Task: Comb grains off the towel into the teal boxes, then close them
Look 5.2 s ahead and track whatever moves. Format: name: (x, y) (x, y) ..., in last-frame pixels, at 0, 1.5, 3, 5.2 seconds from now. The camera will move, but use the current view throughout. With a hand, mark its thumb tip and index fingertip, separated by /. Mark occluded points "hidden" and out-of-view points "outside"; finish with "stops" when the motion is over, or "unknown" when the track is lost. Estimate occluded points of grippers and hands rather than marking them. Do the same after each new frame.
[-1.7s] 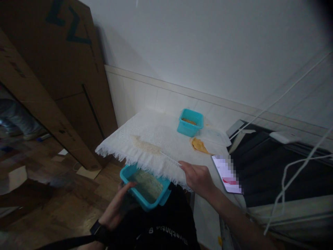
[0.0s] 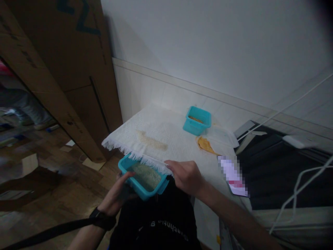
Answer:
teal box of white rice: (144, 176) (141, 174) (137, 173) (130, 171)
white wide-tooth comb: (155, 162) (152, 136) (155, 162) (170, 139)
left hand: (138, 173)/(131, 170) (135, 170)/(128, 168) (132, 169)/(125, 167) (124, 167)/(118, 166)
right hand: (170, 166)/(163, 165) (162, 138)/(158, 137) (171, 169)/(164, 166) (180, 145)/(175, 143)

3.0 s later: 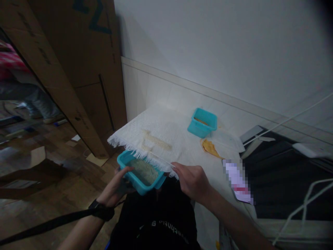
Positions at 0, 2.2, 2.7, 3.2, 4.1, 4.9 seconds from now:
teal box of white rice: (141, 172) (134, 169) (147, 178) (145, 175) (146, 175) (140, 171)
white wide-tooth comb: (160, 161) (176, 139) (186, 147) (159, 128) (172, 141) (150, 130)
left hand: (137, 167)/(129, 164) (129, 165)/(123, 163) (141, 172)/(135, 169) (139, 169)/(132, 167) (141, 171)/(133, 168) (135, 167)/(128, 165)
right hand: (176, 170)/(169, 166) (186, 146)/(181, 144) (197, 150)/(193, 150) (167, 131)/(163, 131) (183, 144)/(179, 143) (159, 134)/(157, 133)

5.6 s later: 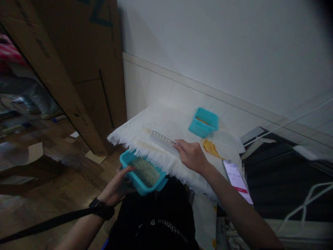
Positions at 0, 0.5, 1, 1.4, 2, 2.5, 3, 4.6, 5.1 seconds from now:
teal box of white rice: (144, 172) (144, 171) (142, 170) (137, 167) (133, 166) (130, 165) hidden (139, 171) (139, 171)
white wide-tooth comb: (164, 140) (170, 156) (165, 145) (152, 161) (145, 157) (138, 141) (175, 144) (157, 128) (148, 129)
left hand: (138, 167)/(132, 164) (139, 167)/(132, 164) (137, 165)/(129, 163) (133, 163)/(125, 161) (127, 162)/(120, 161) (124, 160)/(118, 158) unknown
right hand: (175, 146)/(170, 144) (183, 163)/(177, 161) (177, 154)/(172, 153) (171, 170)/(163, 167) (162, 166)/(155, 163) (148, 149)/(144, 146) (187, 149)/(183, 148) (166, 131)/(162, 131) (158, 130)/(154, 129)

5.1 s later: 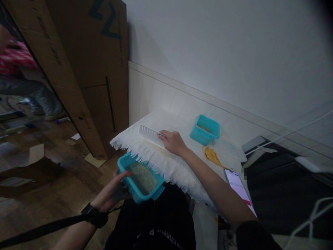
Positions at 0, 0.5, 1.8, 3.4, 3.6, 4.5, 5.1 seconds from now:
teal box of white rice: (141, 177) hidden hidden (149, 181) (148, 179) (143, 177) (143, 176)
white wide-tooth comb: (151, 135) (150, 134) (184, 152) (179, 155) (175, 162) (165, 157) (176, 156)
right hand: (161, 136)/(157, 135) (161, 136)/(157, 134) (195, 156)/(191, 154) (192, 164)/(186, 161) (189, 173)/(182, 169) (179, 168)/(173, 165) (188, 166)/(182, 162)

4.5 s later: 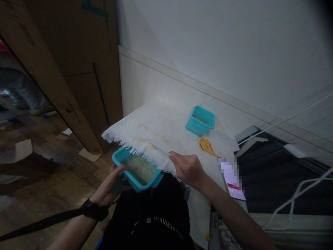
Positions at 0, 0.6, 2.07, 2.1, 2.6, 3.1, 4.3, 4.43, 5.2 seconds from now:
teal box of white rice: (137, 169) (137, 168) (122, 160) (122, 160) (119, 159) (127, 167) (143, 171) (142, 171) (139, 169)
white wide-tooth comb: (159, 149) (169, 147) (138, 137) (137, 140) (128, 135) (162, 135) (162, 153) (172, 137) (146, 160)
left hand: (132, 166)/(123, 164) (131, 166)/(124, 164) (114, 158)/(108, 157) (114, 158)/(108, 157) (112, 158)/(107, 155) (120, 163)/(113, 160) (138, 169)/(131, 164) (137, 169)/(130, 164) (134, 167)/(127, 162)
right hand: (172, 159)/(167, 156) (182, 156)/(176, 153) (148, 144)/(144, 140) (147, 145)/(142, 142) (139, 142)/(134, 139) (174, 143)/(169, 139) (179, 160)/(172, 156) (182, 145)/(177, 142) (166, 171)/(156, 168)

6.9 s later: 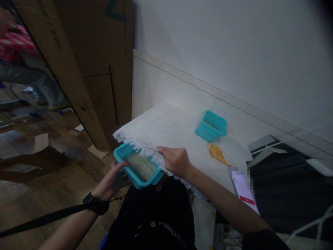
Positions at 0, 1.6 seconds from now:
teal box of white rice: (138, 165) (155, 185)
white wide-tooth comb: (146, 146) (161, 175)
left hand: (133, 162)/(126, 161) (148, 182)/(141, 173)
right hand: (161, 154)/(154, 150) (184, 188)/(170, 179)

